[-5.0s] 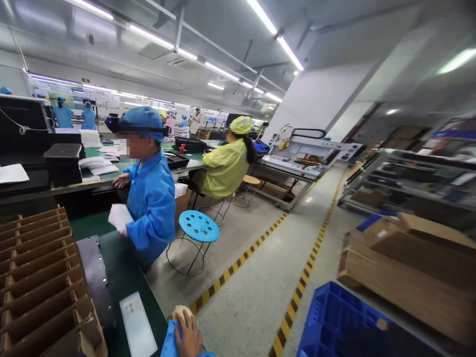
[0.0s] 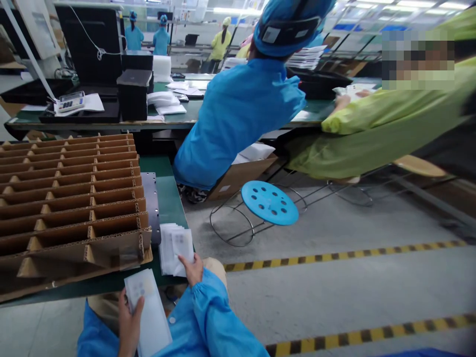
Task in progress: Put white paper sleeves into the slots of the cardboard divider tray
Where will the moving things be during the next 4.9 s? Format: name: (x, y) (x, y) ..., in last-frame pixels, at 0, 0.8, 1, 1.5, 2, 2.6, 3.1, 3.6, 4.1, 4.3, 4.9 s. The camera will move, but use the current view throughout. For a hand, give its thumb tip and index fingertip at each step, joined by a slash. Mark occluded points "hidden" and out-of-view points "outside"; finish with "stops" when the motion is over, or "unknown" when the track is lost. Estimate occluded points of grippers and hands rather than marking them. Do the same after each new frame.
bunch of white paper sleeves: (147, 309) (170, 313) (169, 320) (148, 314) (135, 293) (135, 293) outside outside outside stops
left hand: (141, 295)/(127, 287) (157, 301)/(159, 298) (161, 305)/(155, 297) (133, 312)/(123, 292) (115, 285)/(124, 282) (131, 303)/(127, 286) outside outside outside outside outside
right hand: (180, 255)/(186, 255) (181, 324)/(185, 305) (180, 322)/(179, 303) (156, 319)/(159, 296) (134, 295)/(136, 281) (133, 296)/(137, 290) unknown

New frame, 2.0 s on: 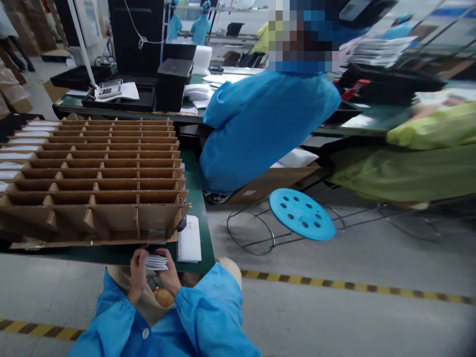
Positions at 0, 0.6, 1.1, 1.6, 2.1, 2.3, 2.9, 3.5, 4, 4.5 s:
bunch of white paper sleeves: (156, 263) (157, 262) (49, 311) outside (36, 100) (35, 102) (35, 99) (46, 101) (49, 109) (53, 118)
left hand: (140, 251)/(146, 253) (154, 268)/(149, 256) (25, 327)/(28, 301) outside outside/(14, 91) outside/(13, 90) outside/(7, 84) (15, 72)/(23, 85) (25, 85)/(33, 97) (39, 101)/(42, 111)

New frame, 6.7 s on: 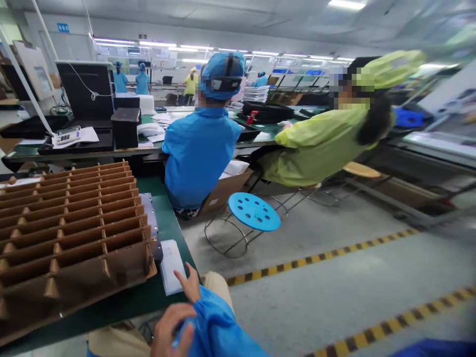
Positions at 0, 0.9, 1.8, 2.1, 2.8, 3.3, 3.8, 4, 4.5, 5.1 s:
bunch of white paper sleeves: (172, 266) (180, 270) (201, 295) (199, 299) (188, 301) (140, 300) (147, 307) (157, 309) (147, 309) (144, 308)
left hand: (183, 310)/(185, 304) (177, 296)/(169, 282) (192, 283)/(192, 290) (190, 287)/(191, 293) (183, 301)/(173, 291) (133, 311)/(135, 300) (143, 304)/(138, 295) (161, 330)/(149, 297) (143, 318)/(143, 305) (143, 317)/(142, 303)
right hand: (176, 273)/(183, 268) (191, 281)/(196, 278) (211, 306)/(206, 293) (210, 311)/(206, 295) (200, 318)/(199, 304) (147, 310)/(145, 295) (147, 322)/(148, 296) (150, 319)/(154, 288) (210, 283)/(208, 280) (167, 309)/(166, 281)

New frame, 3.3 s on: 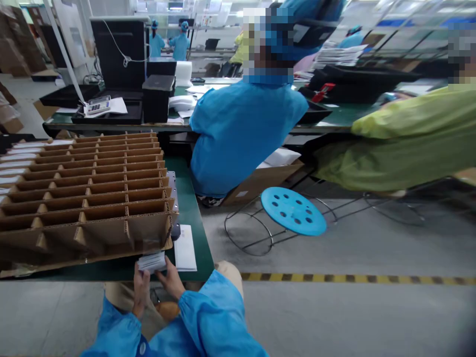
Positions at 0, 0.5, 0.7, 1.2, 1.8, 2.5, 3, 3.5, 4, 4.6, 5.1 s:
bunch of white paper sleeves: (152, 263) (157, 270) (166, 273) (157, 271) (154, 270) (97, 207) outside (31, 135) (29, 132) (47, 146) (47, 150)
left hand: (145, 270)/(146, 261) (154, 266)/(150, 258) (168, 290)/(160, 262) (152, 277)/(154, 267) (153, 276)/(153, 265) unknown
right hand: (157, 272)/(157, 260) (156, 281)/(159, 261) (159, 279)/(165, 256) (224, 263)/(221, 260) (176, 276)/(178, 252) unknown

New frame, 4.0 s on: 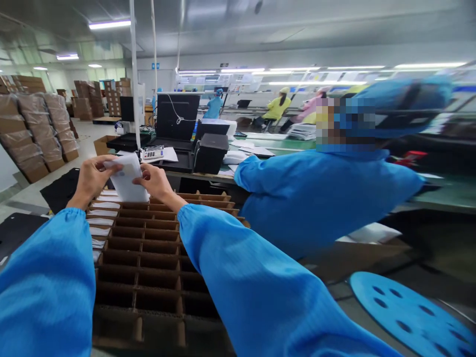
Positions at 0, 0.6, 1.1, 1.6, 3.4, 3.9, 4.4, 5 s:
bunch of white paper sleeves: (129, 178) (137, 190) (135, 194) (136, 195) (143, 192) stops
bunch of white paper sleeves: (258, 345) (258, 345) (258, 345) (258, 345) (258, 345) (254, 332) (264, 340) outside
left hand: (124, 167)/(121, 162) (138, 185)/(136, 183) (137, 187)/(134, 188) (135, 195)/(134, 199) (175, 200)/(154, 187) outside outside/(236, 340) outside
right hand: (134, 183)/(136, 174) (142, 189)/(141, 181) (142, 191)/(138, 187) (142, 195)/(140, 200) outside/(273, 356) (253, 336)/(270, 338) (265, 338)/(267, 335) outside

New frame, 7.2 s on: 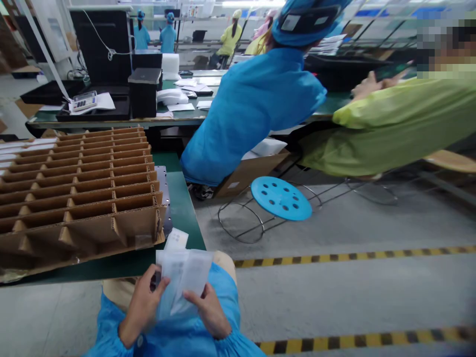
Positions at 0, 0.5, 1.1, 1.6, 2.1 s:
bunch of white paper sleeves: (182, 281) (143, 270) (130, 270) (140, 301) outside
right hand: (184, 293)/(187, 279) (136, 279)/(139, 269) (126, 276)/(133, 268) (136, 301)/(135, 299) (52, 252)/(46, 249)

